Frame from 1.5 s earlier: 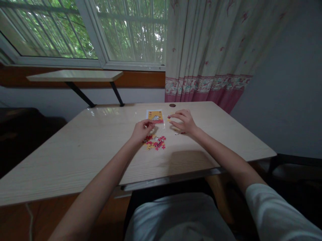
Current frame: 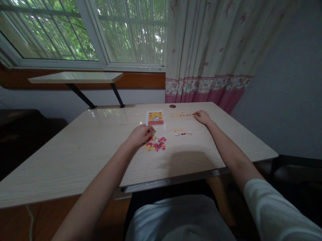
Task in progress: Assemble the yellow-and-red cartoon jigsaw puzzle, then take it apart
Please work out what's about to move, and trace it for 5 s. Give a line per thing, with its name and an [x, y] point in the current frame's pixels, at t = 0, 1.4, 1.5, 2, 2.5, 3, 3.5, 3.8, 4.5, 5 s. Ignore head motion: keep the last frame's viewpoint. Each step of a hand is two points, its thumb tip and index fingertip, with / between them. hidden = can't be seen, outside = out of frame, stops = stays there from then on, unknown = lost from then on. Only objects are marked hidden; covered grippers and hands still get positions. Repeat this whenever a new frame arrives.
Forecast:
pinkish-red puzzle piece: hidden [163, 139] [163, 138] [167, 137] [164, 133] [162, 129] [163, 129] [164, 124] [178, 121] [196, 133]
left hand: [152, 132]/[153, 133] [148, 133]/[149, 135] [149, 133]/[149, 135] [153, 133]/[153, 136] [156, 134]/[157, 136] [159, 132]/[159, 133] [160, 130]/[157, 132] [158, 128]/[158, 128] [153, 131]/[155, 132] [150, 130]/[152, 131]
right hand: [194, 116]/[194, 114] [166, 141]/[163, 138] [165, 141]/[163, 139] [170, 140]/[168, 139] [167, 135]/[162, 133] [162, 131]/[161, 128] [163, 132]/[162, 129] [167, 126]/[165, 124] [179, 122]/[178, 121] [197, 135]/[196, 134]

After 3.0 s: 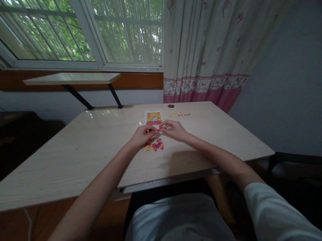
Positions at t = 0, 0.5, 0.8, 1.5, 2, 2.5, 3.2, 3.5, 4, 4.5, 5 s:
pinkish-red puzzle piece: [160, 129] [161, 129] [162, 124] [175, 121] [194, 133] [194, 132] [193, 132] hidden hidden hidden hidden
left hand: [157, 132]/[157, 133] [158, 130]/[155, 132] [156, 128]/[156, 128] [152, 131]/[153, 132] [148, 131]/[150, 131] stops
right hand: [160, 130]/[159, 128] [161, 132]/[160, 129] [165, 126]/[163, 124] [177, 122]/[176, 121] [195, 134]/[195, 134] [196, 135]/[195, 132] [189, 135]/[188, 135] [188, 132]/[188, 132] [187, 130]/[187, 131] [188, 131]/[187, 132] [183, 136]/[183, 136]

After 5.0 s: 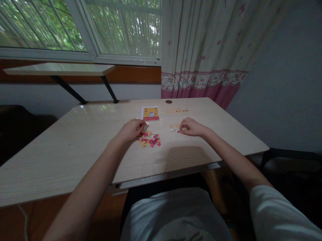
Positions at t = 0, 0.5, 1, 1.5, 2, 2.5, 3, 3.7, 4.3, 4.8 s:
pinkish-red puzzle piece: hidden hidden [190, 132] [181, 134] [181, 134] [181, 133] [181, 133] [181, 133] hidden hidden
pile of loose red and yellow puzzle pieces: [150, 139] [150, 139] [150, 139] [150, 139] [150, 139] [150, 139] [150, 139] [149, 139] [154, 137] [157, 137]
left hand: [144, 127]/[145, 127] [144, 127]/[145, 127] [143, 127]/[145, 127] [143, 127]/[145, 127] [143, 126]/[145, 126] [139, 126]/[140, 128] [138, 130]/[139, 131] [145, 141]/[145, 131] [151, 140]/[150, 135] [153, 130]/[153, 130]
right hand: [181, 132]/[181, 132] [180, 130]/[180, 130] [191, 134]/[191, 133] [181, 134]/[181, 133] [181, 129]/[180, 130] [181, 133]/[181, 133] [183, 129]/[183, 129] [155, 145]/[153, 140] [159, 140]/[156, 136] [161, 131]/[159, 131]

